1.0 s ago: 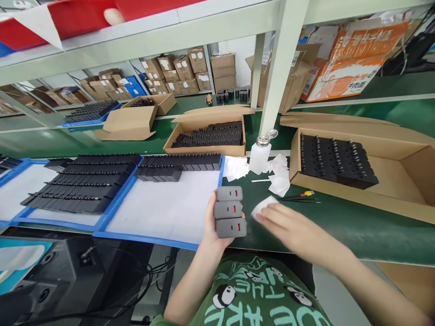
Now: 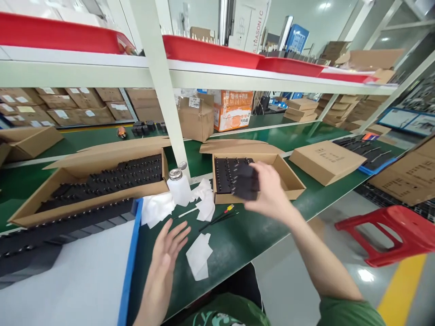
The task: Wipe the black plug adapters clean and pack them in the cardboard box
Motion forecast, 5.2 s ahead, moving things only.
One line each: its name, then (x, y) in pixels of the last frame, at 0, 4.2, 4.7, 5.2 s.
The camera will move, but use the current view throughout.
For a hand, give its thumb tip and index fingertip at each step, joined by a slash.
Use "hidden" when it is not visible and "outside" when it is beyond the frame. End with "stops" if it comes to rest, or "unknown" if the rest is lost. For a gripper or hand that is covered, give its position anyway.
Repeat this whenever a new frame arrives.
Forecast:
stack of three black plug adapters: (246, 181) (257, 165) hidden hidden
right hand: (246, 200)/(246, 166) (252, 161)/(253, 157) unknown

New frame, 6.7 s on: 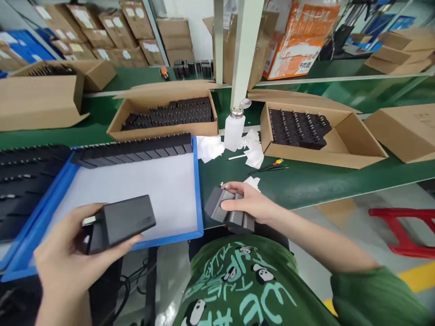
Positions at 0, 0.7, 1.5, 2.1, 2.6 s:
white wiping cloth: (253, 183) (253, 183) (262, 171) (267, 152) (237, 106)
bunch of black plug adapters: (122, 223) (235, 202) (230, 203) stops
bunch of black plug adapters: (228, 208) (260, 200) (264, 197) stops
left hand: (133, 222)/(105, 206) (240, 210)/(233, 194) (222, 223)/(213, 187) (211, 212)/(203, 188) (210, 216)/(202, 192)
right hand: (218, 201)/(222, 192) (257, 212)/(256, 195) (266, 173)/(268, 169) (268, 151)/(271, 154) (246, 111)/(234, 114)

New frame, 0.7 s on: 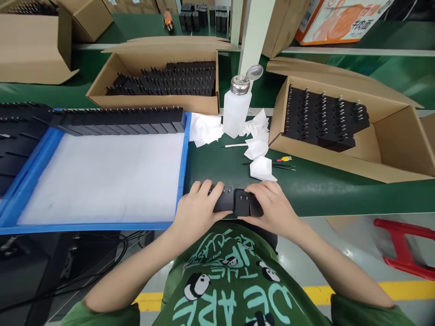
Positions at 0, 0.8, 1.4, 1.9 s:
white wiping cloth: (262, 168) (260, 168) (268, 149) (240, 77)
left hand: (225, 208)/(220, 189) (197, 223)/(193, 181) (188, 209)/(181, 181) (188, 211)/(182, 184)
right hand: (241, 217)/(245, 197) (264, 172)/(268, 166) (269, 148)/(273, 152) (250, 87)/(235, 89)

